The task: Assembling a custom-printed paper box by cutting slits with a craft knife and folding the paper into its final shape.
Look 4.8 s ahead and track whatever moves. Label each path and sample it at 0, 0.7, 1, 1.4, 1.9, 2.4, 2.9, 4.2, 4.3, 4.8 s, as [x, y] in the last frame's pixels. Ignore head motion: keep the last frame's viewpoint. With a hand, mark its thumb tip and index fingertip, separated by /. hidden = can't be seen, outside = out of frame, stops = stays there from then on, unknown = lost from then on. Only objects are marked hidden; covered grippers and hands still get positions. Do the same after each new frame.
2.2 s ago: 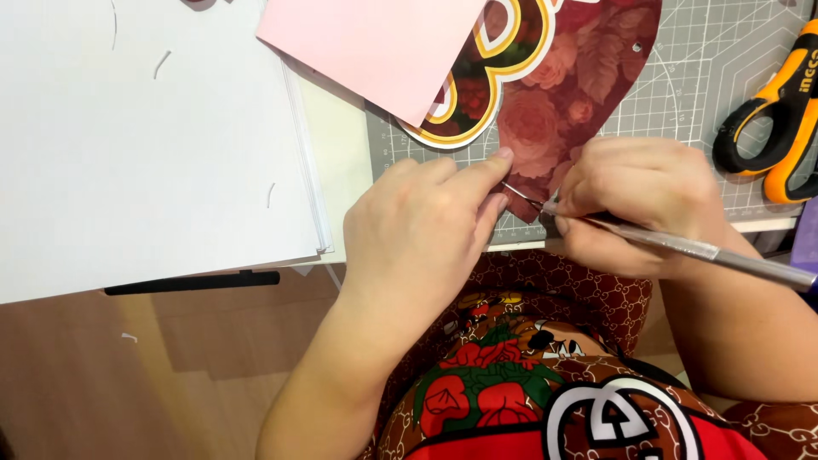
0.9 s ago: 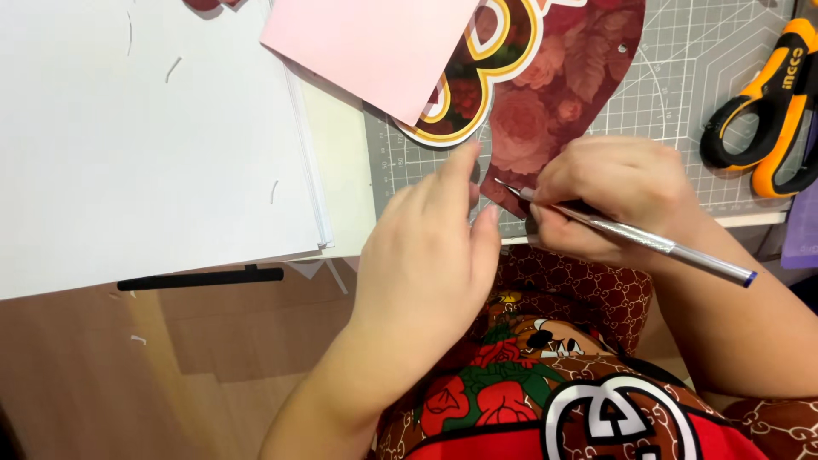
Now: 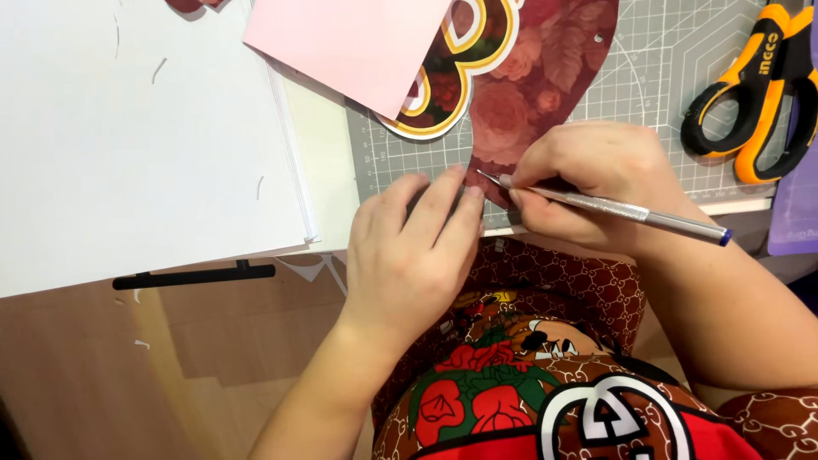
silver craft knife: [606, 206] [610, 214] [633, 222] [643, 221] [587, 211] [600, 201] [632, 203] [674, 192] [620, 217] [605, 222]
red rose-printed paper box cutout: [514, 70] [508, 71] [508, 72] [509, 71] [505, 58] [509, 50] [511, 53] [518, 55] [518, 49] [514, 47]
left hand: [474, 204]/[473, 190] [471, 209]/[473, 193] [471, 208]/[474, 194] [472, 210]/[474, 190] [477, 203]/[471, 145] [480, 179]/[457, 108] [475, 183]/[463, 124] [473, 191]/[467, 127] [469, 196]/[466, 123] [484, 184]/[447, 84]
right hand: [511, 190]/[519, 187] [514, 189]/[528, 194] [532, 187]/[540, 200] [533, 192]/[547, 201] [515, 227]/[521, 182] [533, 194]/[521, 159] [544, 189]/[537, 184] [587, 192]/[550, 165] [541, 226]/[533, 184] [533, 194]/[532, 190]

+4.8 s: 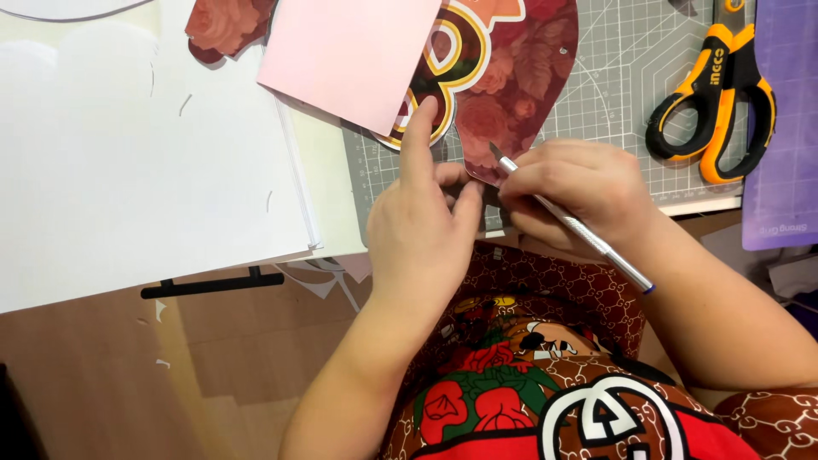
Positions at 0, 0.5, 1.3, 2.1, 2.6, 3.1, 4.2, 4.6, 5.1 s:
silver craft knife: [571, 220] [563, 193] [566, 193] [571, 192] [567, 204] [563, 205] [571, 205] [602, 212] [583, 216]
left hand: [466, 190]/[429, 105] [471, 191]/[427, 109] [471, 183]/[426, 108] [465, 184]/[407, 100] [477, 184]/[401, 95] [475, 188]/[421, 105] [457, 209]/[458, 182] [450, 194]/[456, 181] [451, 184]/[450, 184]
right hand: [508, 197]/[506, 194] [514, 179]/[502, 156] [503, 190]/[501, 158] [507, 179]/[503, 158] [513, 184]/[500, 177] [505, 183]/[494, 174] [511, 192]/[498, 171] [512, 194]/[504, 175] [493, 200]/[497, 188]

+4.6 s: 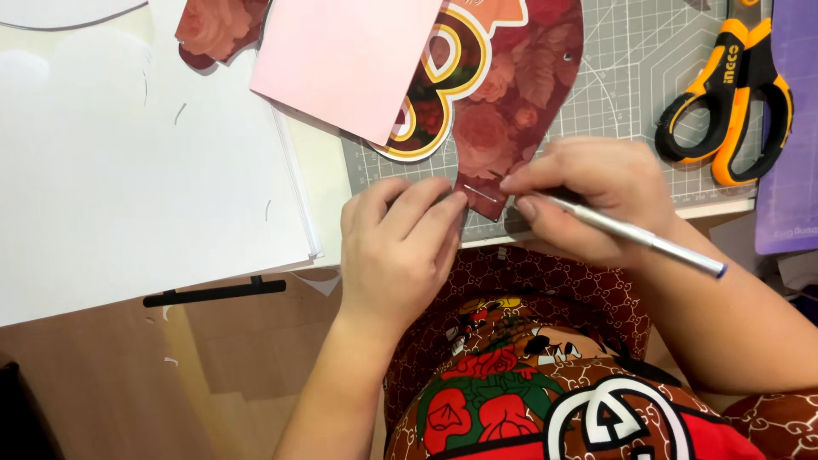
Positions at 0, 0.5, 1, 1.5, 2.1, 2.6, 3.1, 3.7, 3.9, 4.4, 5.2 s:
silver craft knife: [611, 226] [537, 191] [502, 193] [496, 210] [521, 191] [530, 185] [525, 186] [583, 160] [625, 155] [606, 189] [810, 54]
red rose-printed paper box cutout: [483, 77] [472, 74] [468, 76] [468, 78] [470, 79] [473, 77] [473, 77] [473, 74] [477, 70] [476, 62] [416, 4]
left hand: [452, 206]/[459, 193] [453, 197]/[452, 196] [451, 198]/[448, 196] [452, 196]/[448, 199] [451, 201]/[447, 183] [454, 195]/[451, 189] [453, 187]/[451, 191] [448, 186]/[462, 189] [449, 192]/[464, 199] [472, 202]/[458, 211] [183, 47]/outside
right hand: [517, 207]/[508, 187] [497, 211]/[501, 198] [485, 210]/[495, 199] [484, 202]/[521, 213] [494, 209]/[513, 209] [488, 208]/[503, 205] [488, 205]/[514, 208] [511, 201]/[524, 203] [564, 190]/[548, 181] [574, 140]/[576, 125] [534, 196]/[544, 141]

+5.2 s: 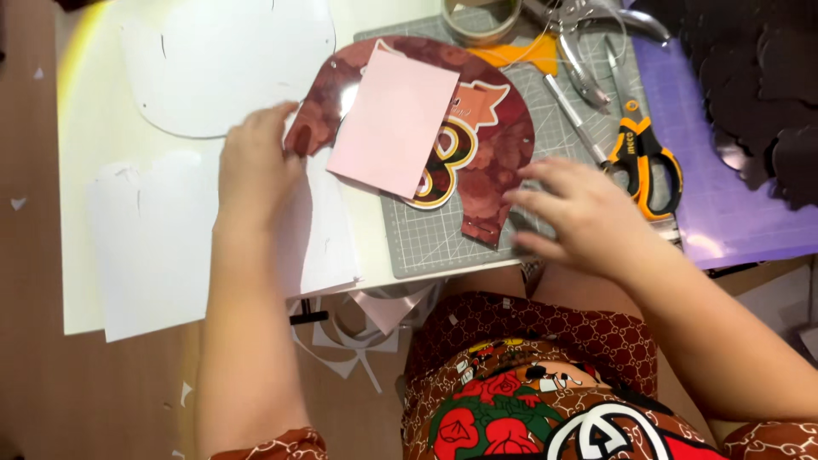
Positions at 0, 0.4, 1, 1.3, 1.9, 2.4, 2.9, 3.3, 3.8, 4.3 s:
red rose-printed paper box cutout: [428, 121] [434, 124] [420, 118] [452, 91] [479, 125] [478, 139] [476, 142] [484, 140] [487, 140] [492, 147]
pink paper sheet: [394, 123] [394, 123] [381, 115] [369, 47] hidden hidden hidden [405, 154] stops
left hand: [291, 147]/[296, 107] [368, 194]/[355, 131] [341, 141]/[352, 133] [343, 76]/[351, 45] [381, 87]/[330, 72] [366, 150]/[357, 153] [458, 187]/[445, 183] [482, 198]/[468, 201] [480, 217]/[473, 213] [480, 233]/[472, 227]
right hand: [512, 230]/[513, 192] [485, 243]/[492, 207] [520, 169]/[508, 160] [565, 118]/[579, 79] [593, 89]/[605, 67] [594, 105]/[613, 51] [544, 177]/[533, 133] [541, 201]/[526, 165] [554, 222]/[531, 189] [551, 237]/[529, 206]

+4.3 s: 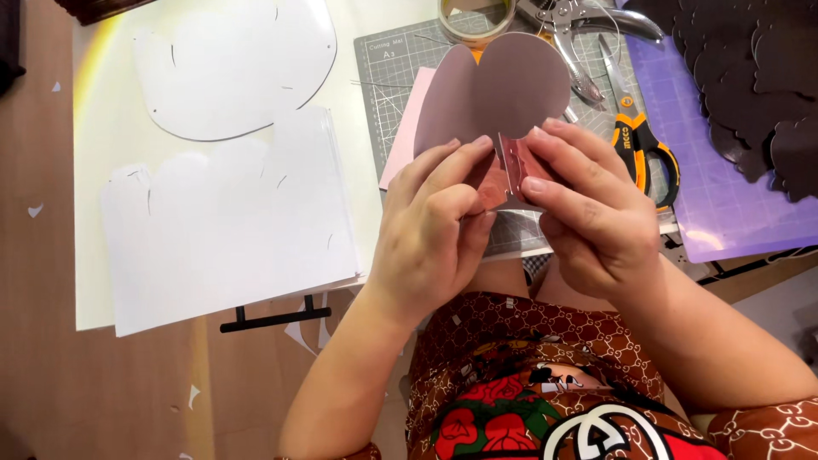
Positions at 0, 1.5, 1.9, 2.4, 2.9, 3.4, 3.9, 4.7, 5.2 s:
red rose-printed paper box cutout: [493, 125] [488, 137] [502, 141] [511, 141] [513, 148] [530, 159] [538, 162] [527, 162] [540, 159]
left hand: [482, 209]/[473, 204] [484, 209]/[473, 226] [498, 220]/[481, 235] [506, 219]/[493, 231] [509, 229]/[495, 242] [525, 240]/[510, 246] [531, 246]/[518, 253] [539, 247]/[524, 251] [524, 213]/[516, 222]
right hand: [552, 214]/[530, 184] [513, 183]/[528, 194] [532, 194]/[530, 194] [536, 198]/[531, 205] [535, 189]/[539, 204] [553, 231]/[553, 216] [562, 242]/[551, 233] [553, 224]/[564, 239] [549, 229]/[560, 264]

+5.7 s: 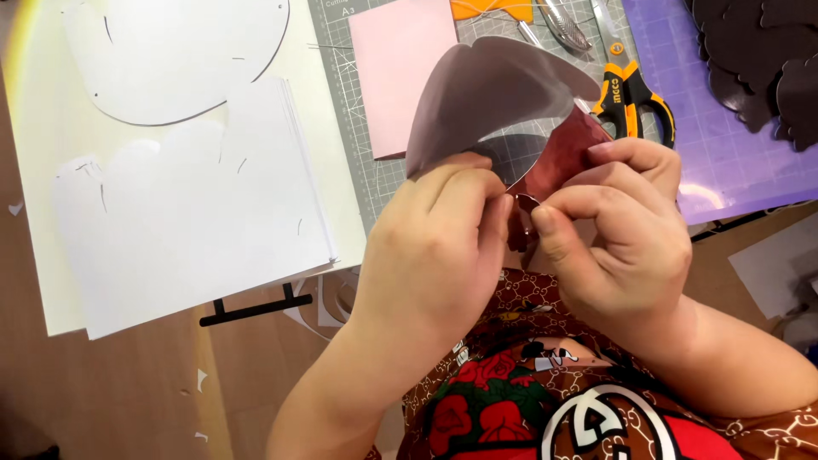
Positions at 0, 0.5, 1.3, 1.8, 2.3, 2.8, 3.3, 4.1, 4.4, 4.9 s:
red rose-printed paper box cutout: [514, 134] [535, 132] [448, 90] [440, 101] [434, 85] [432, 93] [433, 105] [437, 111] [436, 108] [437, 103]
left hand: [496, 197]/[494, 198] [504, 190]/[520, 166] [450, 149]/[431, 75] [433, 117]/[419, 51] [439, 118]/[387, 20] [429, 122]/[424, 52] [415, 110]/[421, 71] [409, 100]/[426, 72] [445, 135]/[425, 68] [441, 130]/[432, 66]
right hand: [544, 205]/[546, 216] [532, 190]/[562, 182] [480, 168]/[460, 136] [469, 167]/[448, 145] [484, 132]/[469, 163] [491, 148]/[524, 186] [480, 160]/[522, 198] [486, 163]/[498, 199] [485, 165]/[487, 193] [467, 172]/[467, 180]

